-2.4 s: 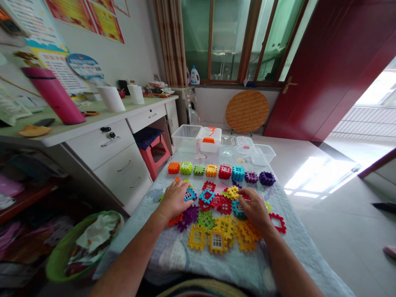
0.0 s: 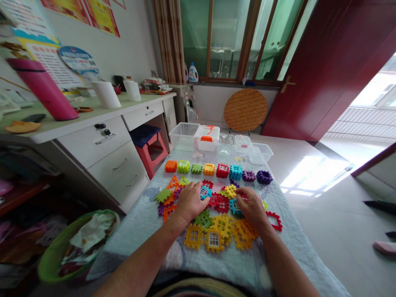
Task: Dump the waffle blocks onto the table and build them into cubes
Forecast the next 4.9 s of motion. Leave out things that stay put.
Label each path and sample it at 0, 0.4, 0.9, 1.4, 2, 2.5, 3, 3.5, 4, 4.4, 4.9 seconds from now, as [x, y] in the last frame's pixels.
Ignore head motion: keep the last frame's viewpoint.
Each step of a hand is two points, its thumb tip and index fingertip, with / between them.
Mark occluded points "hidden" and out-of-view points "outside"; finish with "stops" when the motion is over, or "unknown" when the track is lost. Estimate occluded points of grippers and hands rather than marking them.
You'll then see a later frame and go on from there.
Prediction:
blue waffle block with white window: [205, 192] [205, 193] [218, 200] [218, 202] [219, 201] [218, 201] [218, 201] [221, 196] [237, 166] stops
left hand: [207, 197]/[203, 187] [206, 200]/[204, 187] [215, 210]/[222, 189] [187, 184]/[188, 176] [174, 183]/[176, 181] [173, 183]/[175, 182] [174, 183]/[176, 182] [174, 183]/[176, 183] [174, 183]/[176, 182] [174, 183]/[175, 183] [171, 182]/[171, 179]
right hand: [238, 196]/[235, 195] [238, 196]/[234, 195] [231, 199]/[227, 195] [217, 211]/[214, 188] [219, 208]/[217, 187] [219, 209]/[215, 188] [218, 209]/[216, 188] [222, 203]/[219, 181] [240, 172]/[235, 155] [239, 173]/[233, 157] [260, 174]/[261, 164]

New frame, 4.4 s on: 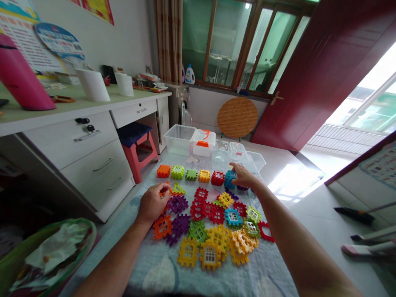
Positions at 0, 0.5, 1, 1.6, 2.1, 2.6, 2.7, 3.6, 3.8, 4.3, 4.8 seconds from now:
purple waffle block: [178, 204] [178, 204] [178, 204] [178, 204] [178, 204] [182, 201] [184, 198] [210, 217] stops
purple waffle block with white window: hidden hidden hidden hidden hidden hidden hidden [184, 205] [184, 204] [188, 204] [207, 212]
left hand: [167, 191]/[169, 190] [164, 189]/[164, 186] [169, 192]/[167, 189] [171, 193]/[170, 192] [178, 198]/[178, 195] [183, 202]/[189, 195] [186, 200]/[191, 195] [181, 209]/[185, 202] [181, 209]/[184, 201] [185, 206]/[188, 203] [209, 209]/[205, 208]
right hand: [234, 181]/[229, 165] [256, 184]/[257, 174] [249, 201]/[245, 195] [243, 205]/[239, 201] stops

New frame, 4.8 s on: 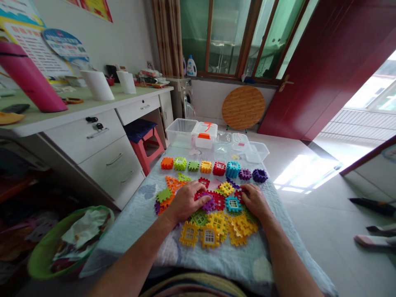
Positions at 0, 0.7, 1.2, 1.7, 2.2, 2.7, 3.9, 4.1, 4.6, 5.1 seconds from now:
purple waffle block with white window: [206, 199] [205, 201] [204, 199] [207, 201] [206, 203] [218, 193] [248, 169] stops
left hand: [208, 196]/[204, 195] [170, 178]/[170, 180] stops
right hand: [244, 192]/[239, 189] [214, 207]/[199, 194] [200, 207]/[200, 198] [214, 207]/[205, 195] [211, 211]/[202, 196] [219, 201]/[215, 189] [250, 175]/[247, 166] [247, 176]/[244, 168] [247, 177]/[243, 169] [246, 177]/[243, 164]

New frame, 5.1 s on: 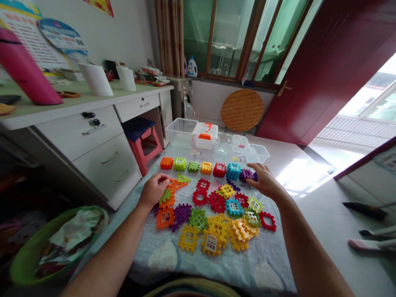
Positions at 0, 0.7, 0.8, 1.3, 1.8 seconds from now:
left hand: [168, 180]/[168, 180] [168, 180]/[170, 180] [168, 180]/[170, 179] [185, 182]/[187, 179] [181, 205]/[186, 193]
right hand: [247, 179]/[244, 166] [230, 198]/[226, 196] stops

